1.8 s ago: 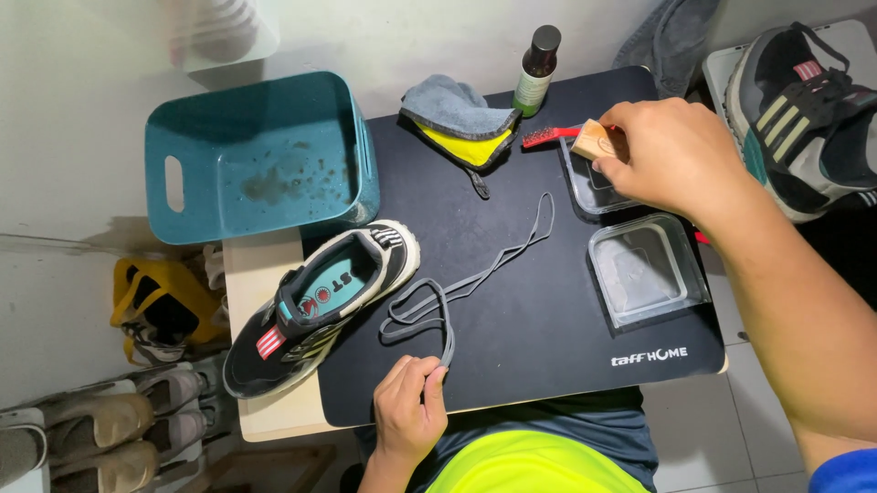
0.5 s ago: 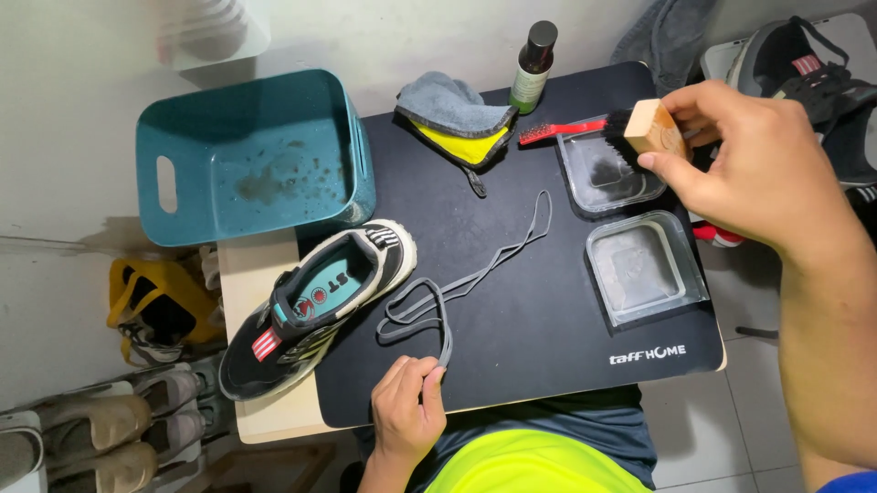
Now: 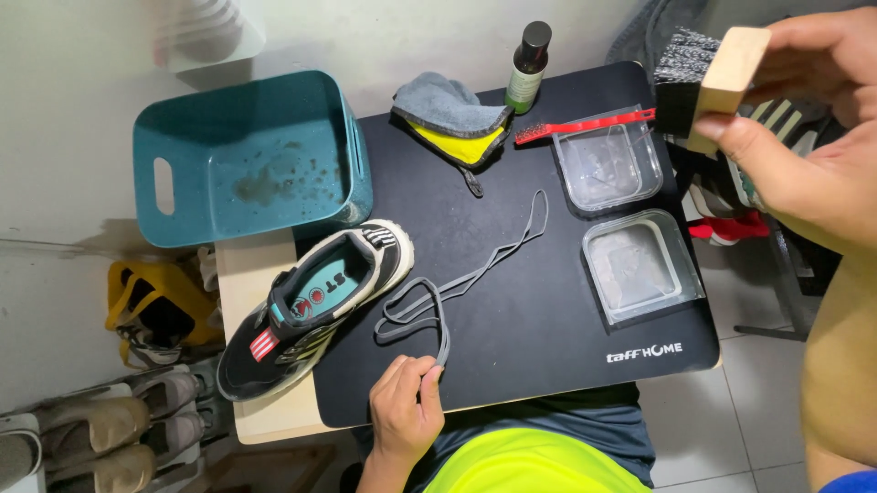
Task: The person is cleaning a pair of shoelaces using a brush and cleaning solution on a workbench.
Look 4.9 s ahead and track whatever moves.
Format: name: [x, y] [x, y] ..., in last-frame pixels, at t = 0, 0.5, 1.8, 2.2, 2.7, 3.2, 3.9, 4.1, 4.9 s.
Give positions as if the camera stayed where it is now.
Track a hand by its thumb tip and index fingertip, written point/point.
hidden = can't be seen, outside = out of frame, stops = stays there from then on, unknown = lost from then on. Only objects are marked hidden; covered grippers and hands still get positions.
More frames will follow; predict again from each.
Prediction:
wooden brush with black bristles: [710, 85] [644, 131] [643, 137] [674, 120] [656, 129] [653, 131] [670, 208] [648, 255] [630, 255]
right hand: [706, 114]/[754, 39] [647, 154]/[671, 108] [639, 162]/[671, 120] [664, 145]/[716, 103] [654, 154]/[693, 113] [650, 154]/[683, 115] [672, 228]/[705, 183] [646, 265]/[666, 229] [624, 266]/[630, 232]

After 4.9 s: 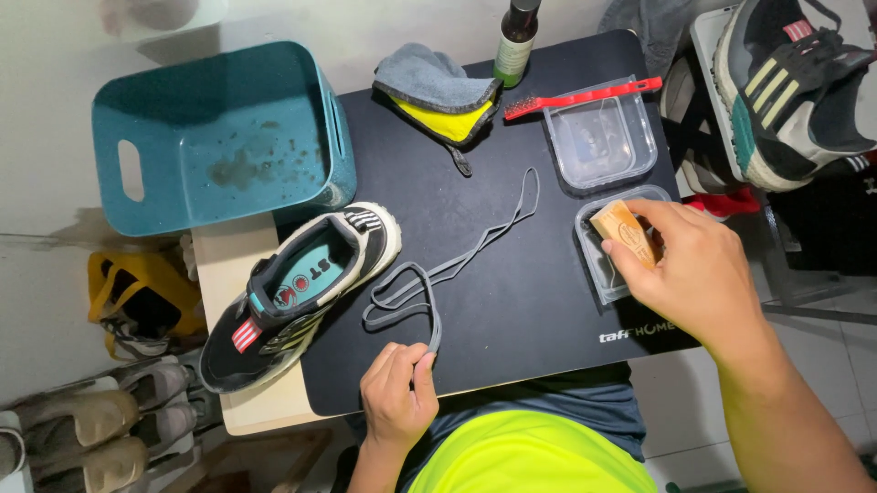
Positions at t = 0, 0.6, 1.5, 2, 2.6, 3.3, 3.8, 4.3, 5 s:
wooden brush with black bristles: [623, 236] [686, 236] [677, 243] [691, 242] [755, 260] [757, 249] [686, 254] [721, 257] [680, 248]
left hand: [428, 357]/[428, 358] [430, 355]/[430, 356] [431, 356]/[428, 357] [430, 357]/[428, 357] [430, 359]/[428, 359] [430, 359]/[428, 357] [443, 350]/[447, 361] unknown
right hand: [616, 247]/[623, 212] [689, 253]/[727, 210] [678, 267]/[713, 227] [694, 265]/[729, 225] [755, 290]/[809, 236] [764, 273]/[817, 223] [691, 253]/[727, 215] [732, 259]/[773, 220] [691, 245]/[715, 202]

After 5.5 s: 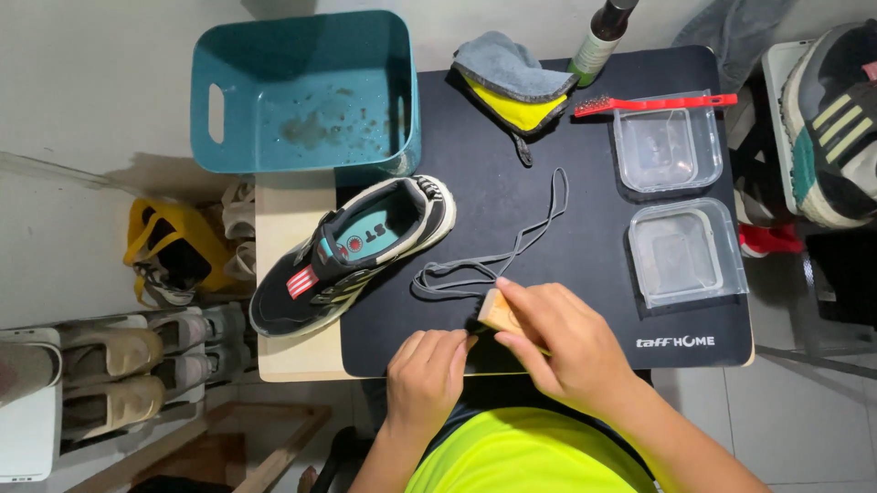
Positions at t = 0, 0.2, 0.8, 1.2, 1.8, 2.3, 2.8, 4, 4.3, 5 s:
wooden brush with black bristles: [502, 315] [471, 321] [484, 285] [469, 313] [559, 261] [613, 287] [646, 283] stops
grey shoelace: [493, 264] [490, 264] [502, 250] [498, 243] [511, 239] [519, 233] [522, 230] [528, 226] [521, 227] [519, 228]
left hand: [465, 340]/[466, 338] [465, 340]/[466, 346] [471, 338]/[468, 341] [470, 340]/[468, 345] [462, 350]/[443, 338] [555, 350]/[539, 303] [544, 367]/[524, 315] [564, 322]/[552, 260] [515, 277]/[500, 262] [544, 352]/[531, 321]
right hand: [502, 335]/[500, 285] [473, 331]/[464, 298] [488, 292]/[483, 260] [472, 323]/[466, 292] [572, 258]/[579, 217] [642, 279]/[637, 244] [676, 275]/[672, 238] [675, 274]/[668, 239] [675, 272]/[670, 238] [668, 272]/[665, 239]

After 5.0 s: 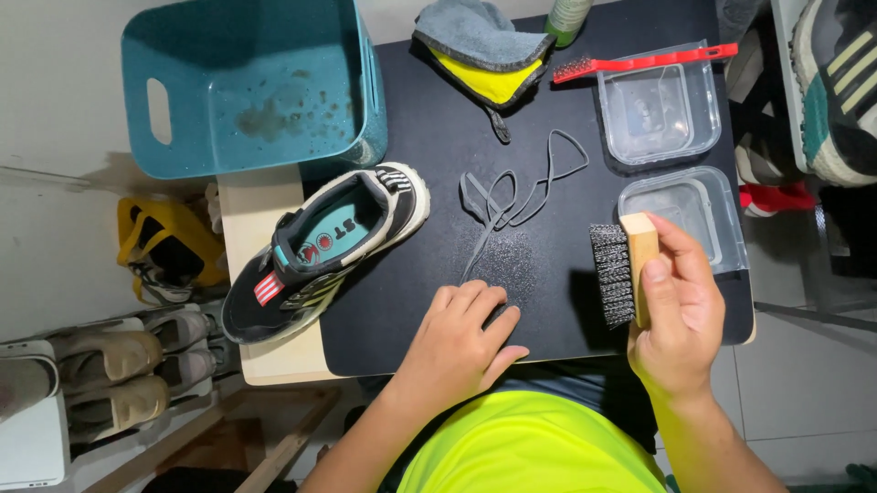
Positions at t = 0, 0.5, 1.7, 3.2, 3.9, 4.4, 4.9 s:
wooden brush with black bristles: [626, 271] [615, 276] [581, 289] [691, 257] [569, 258] [551, 260] [518, 249]
grey shoelace: [495, 216] [496, 217] [497, 219] [519, 202] [533, 281] [488, 273] [493, 305]
left hand: [527, 348]/[512, 316] [524, 352]/[508, 332] [517, 375]/[485, 383] [487, 225]/[487, 222] [518, 291]/[520, 289] [459, 294]/[463, 297] [463, 344]/[465, 352]
right hand: [655, 261]/[653, 221] [646, 267]/[639, 226] [605, 279]/[597, 242] [704, 259]/[708, 197] [581, 255]/[561, 188] [569, 262]/[553, 219] [506, 270]/[549, 223]

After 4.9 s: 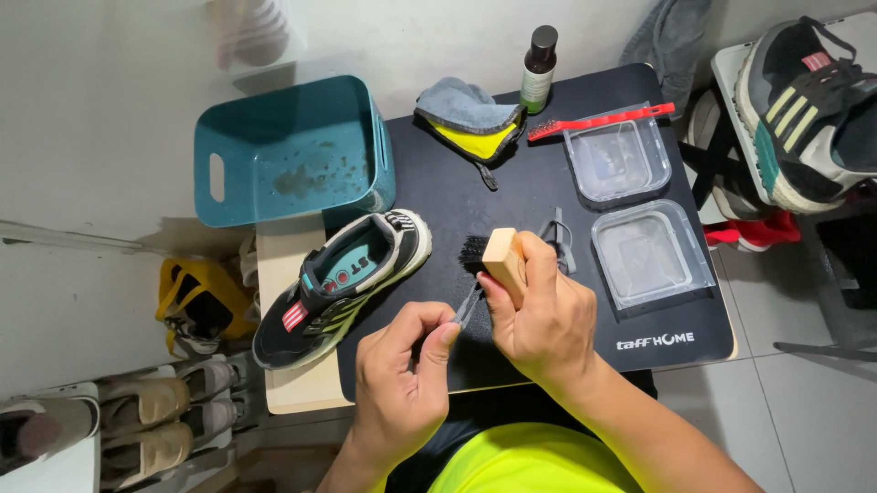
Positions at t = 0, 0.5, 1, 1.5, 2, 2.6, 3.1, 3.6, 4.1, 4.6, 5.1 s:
wooden brush with black bristles: [496, 260] [518, 242] [519, 294] [537, 253] [601, 184] [569, 255] [597, 314] [606, 208] [567, 190] [577, 211] [542, 274]
grey shoelace: [473, 299] [458, 278] [484, 226] [508, 310] [501, 283] [426, 289] [505, 267] [504, 279] [482, 281] [450, 288] [448, 289]
left hand: [448, 326]/[452, 336] [427, 335]/[432, 340] [500, 326]/[487, 325] [479, 351]/[486, 374] [427, 356]/[434, 381] [424, 335]/[430, 345] [523, 303]/[513, 309] [460, 336]/[463, 350] [435, 337]/[437, 349] [404, 335]/[408, 349] [414, 335]/[376, 310]
right hand: [487, 278]/[519, 239] [512, 252]/[534, 221] [518, 326]/[527, 266] [526, 272]/[564, 231] [581, 191]/[636, 166] [570, 243]/[573, 235] [604, 275]/[569, 300] [630, 175]/[574, 193] [583, 164]/[553, 164] [588, 187]/[570, 187] [542, 271]/[548, 233]

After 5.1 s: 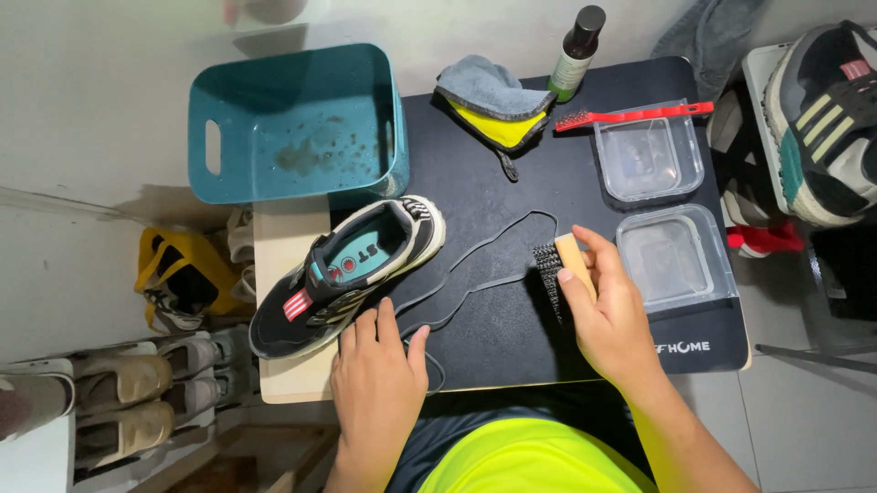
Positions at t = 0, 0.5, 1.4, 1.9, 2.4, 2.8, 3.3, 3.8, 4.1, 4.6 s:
wooden brush with black bristles: [565, 275] [557, 291] [550, 319] [547, 334] [547, 334] [547, 334] [501, 276] [474, 229] [478, 262] [484, 256]
grey shoelace: [463, 285] [476, 275] [499, 268] [479, 274] [476, 248] [476, 250] [486, 246] [512, 202] [500, 218] [497, 215]
left hand: [424, 331]/[383, 303] [451, 301]/[447, 288] [490, 300]/[490, 299] [433, 303]/[435, 300] [442, 284]/[442, 288] [460, 294]/[441, 275] [458, 285]/[459, 283] [452, 286]/[457, 287] stops
right hand: [567, 274]/[573, 233] [559, 295]/[569, 255] [499, 313]/[508, 259] [528, 248]/[528, 251] [515, 199]/[525, 210] [537, 217]/[514, 193] [505, 296]/[505, 235] [487, 246]/[456, 217] [490, 280]/[458, 253] [492, 274]/[464, 249]

